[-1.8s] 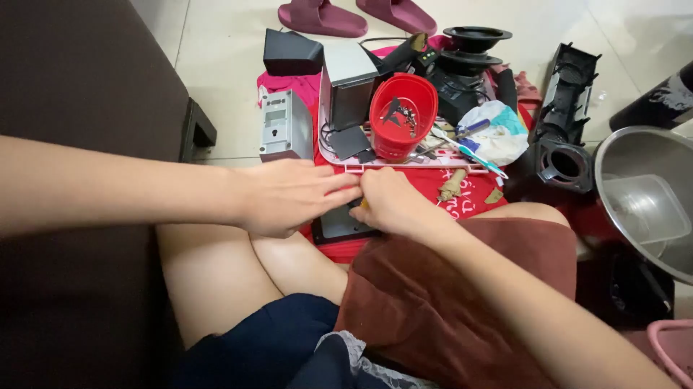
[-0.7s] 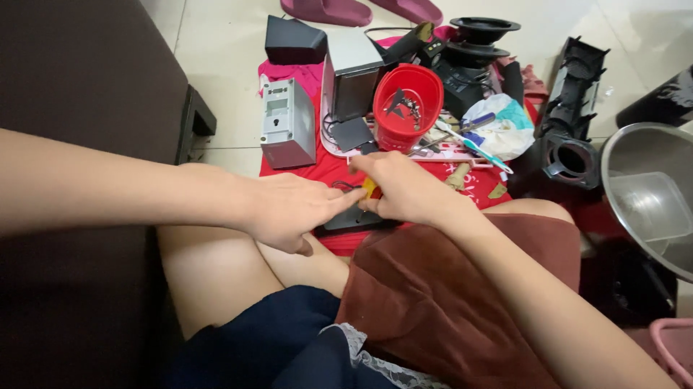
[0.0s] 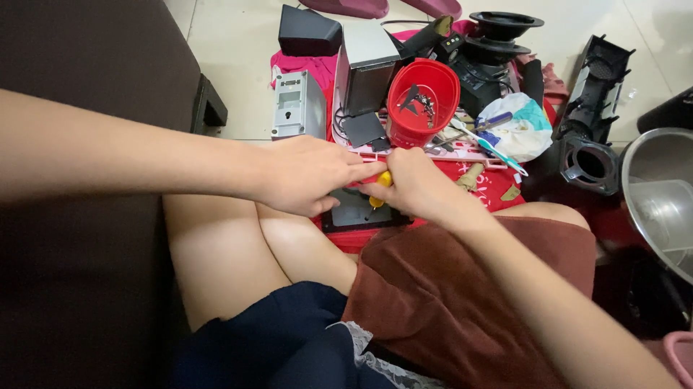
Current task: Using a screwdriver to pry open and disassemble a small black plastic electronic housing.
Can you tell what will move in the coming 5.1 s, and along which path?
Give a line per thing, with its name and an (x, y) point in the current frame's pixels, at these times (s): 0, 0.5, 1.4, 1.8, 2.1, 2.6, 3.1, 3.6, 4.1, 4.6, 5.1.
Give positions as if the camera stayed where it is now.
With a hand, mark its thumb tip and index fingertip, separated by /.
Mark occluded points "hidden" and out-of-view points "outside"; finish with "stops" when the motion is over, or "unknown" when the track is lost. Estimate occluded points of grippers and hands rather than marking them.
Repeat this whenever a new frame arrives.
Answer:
left hand: (333, 202)/(378, 165) (325, 201)/(367, 175) (317, 207)/(377, 168) (317, 208)/(377, 173) (314, 215)/(329, 193) (310, 204)/(370, 172) (339, 213)/(359, 170) (382, 201)/(383, 188) (389, 197)/(377, 183) (388, 198)/(374, 185) (392, 194)/(374, 178)
right hand: (367, 190)/(390, 181) (379, 203)/(374, 180) (378, 183)/(394, 175) (374, 195)/(386, 181) (381, 205)/(378, 193) (378, 196)/(369, 170) (385, 204)/(364, 170) (371, 185)/(364, 161) (380, 195)/(384, 169) (367, 178)/(388, 163) (384, 191)/(373, 175)

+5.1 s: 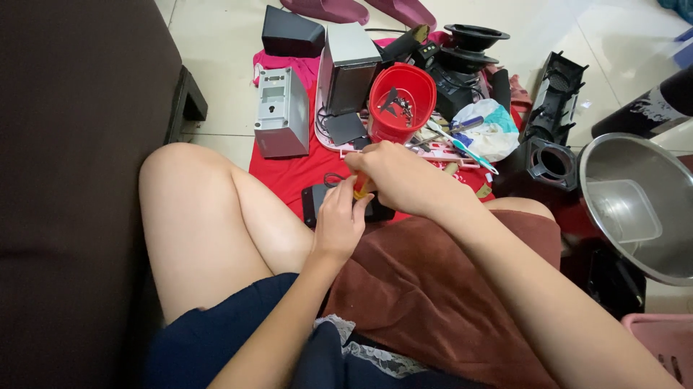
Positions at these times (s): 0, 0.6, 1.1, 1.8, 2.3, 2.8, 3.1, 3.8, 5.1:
left hand: (375, 195)/(359, 179) (378, 200)/(362, 191) (368, 196)/(361, 187) (372, 193)/(361, 183) (374, 195)/(356, 194) (375, 197)/(357, 189) (371, 195)/(361, 189) (372, 197)/(360, 173) (376, 194)/(363, 179)
right hand: (369, 190)/(358, 175) (351, 176)/(389, 175) (363, 202)/(362, 169) (371, 189)/(358, 166) (353, 183)/(371, 170) (359, 178)/(382, 172) (369, 195)/(365, 190) (371, 198)/(364, 179) (370, 186)/(370, 174)

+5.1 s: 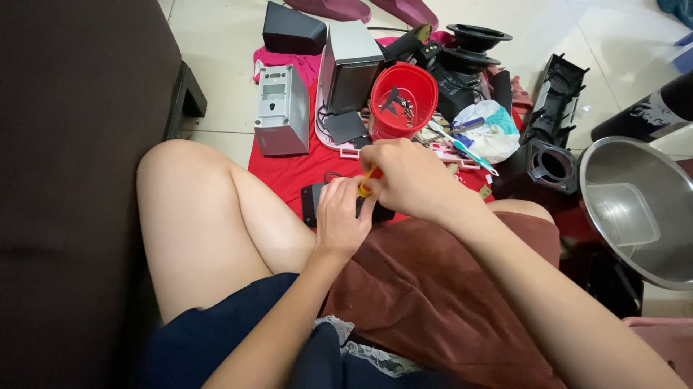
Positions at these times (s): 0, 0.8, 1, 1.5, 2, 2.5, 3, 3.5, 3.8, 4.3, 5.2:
left hand: (378, 194)/(365, 180) (380, 194)/(365, 186) (378, 193)/(364, 183) (379, 192)/(366, 179) (382, 192)/(366, 181) (381, 192)/(365, 183) (380, 192)/(366, 183) (383, 194)/(365, 183) (381, 195)/(366, 183) (382, 193)/(366, 182) (386, 211)/(361, 190)
right hand: (373, 187)/(373, 175) (365, 184)/(389, 170) (373, 191)/(374, 176) (380, 187)/(372, 173) (384, 188)/(376, 169) (377, 185)/(379, 169) (382, 182)/(375, 171) (372, 180)/(383, 164) (376, 188)/(383, 165) (377, 186)/(376, 167) (363, 191)/(379, 183)

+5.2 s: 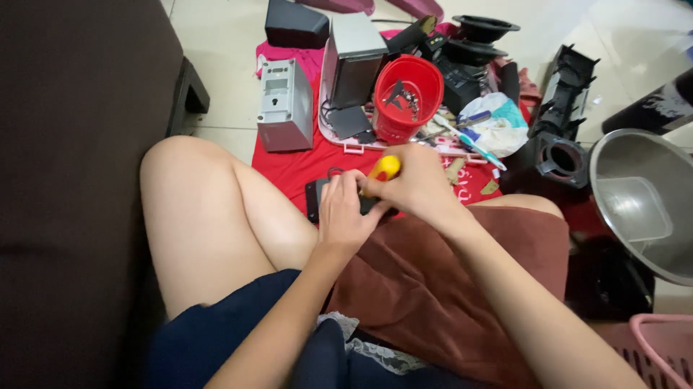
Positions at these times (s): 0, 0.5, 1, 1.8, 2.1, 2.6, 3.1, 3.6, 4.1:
yellow and red screwdriver: (380, 175) (393, 168) (435, 176) (449, 209) (457, 210) (450, 209) (451, 209) (448, 206) (465, 198)
left hand: (390, 204)/(364, 183) (341, 231)/(334, 203) (356, 224)/(339, 217) (389, 151)/(381, 158) (415, 89)/(392, 84) (364, 201)/(345, 167) (369, 224)/(351, 167) (363, 229)/(355, 188) (379, 230)/(367, 195)
right hand: (366, 184)/(382, 175) (372, 173)/(378, 177) (414, 168)/(413, 182) (438, 198)/(430, 206) (449, 198)/(438, 206) (442, 195)/(433, 204) (442, 196)/(433, 204) (440, 194)/(432, 201) (458, 192)/(453, 191)

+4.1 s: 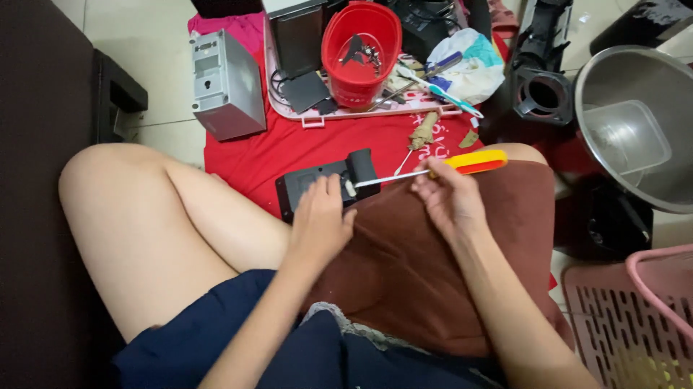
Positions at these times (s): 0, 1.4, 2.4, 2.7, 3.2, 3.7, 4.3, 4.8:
yellow and red screwdriver: (442, 169) (344, 145) (319, 137) (317, 135) (323, 131) (328, 142) (324, 139) (325, 136)
left hand: (355, 216)/(336, 180) (351, 224)/(339, 193) (329, 157)/(314, 138) (332, 160)/(327, 148) (331, 155)/(322, 158) (332, 156)/(323, 155) (335, 150)/(327, 150) (338, 147)/(322, 138)
right hand: (433, 163)/(429, 162) (320, 158)/(329, 149) (307, 136)/(322, 121) (318, 154)/(318, 144) (308, 135)/(319, 124) (317, 143)/(328, 123) (342, 141)/(323, 144) (312, 130)/(332, 111)

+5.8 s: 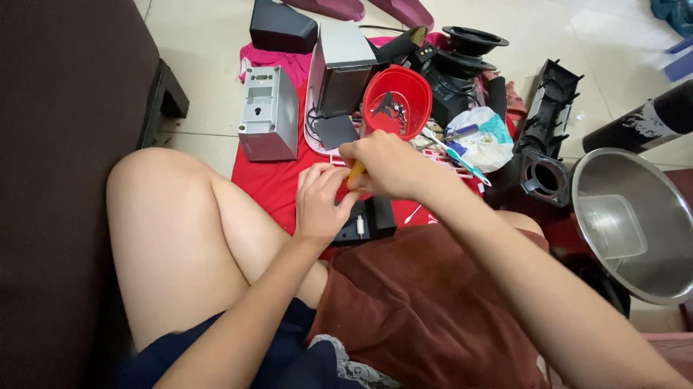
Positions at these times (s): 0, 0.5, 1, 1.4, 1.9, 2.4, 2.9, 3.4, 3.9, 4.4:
right hand: (357, 188)/(356, 172) (337, 179)/(370, 156) (369, 185)/(350, 179) (342, 168)/(369, 158) (358, 189)/(348, 174) (343, 168)/(372, 166) (357, 189)/(355, 186) (349, 178)/(374, 160) (343, 182)/(362, 163) (362, 192)/(353, 179)

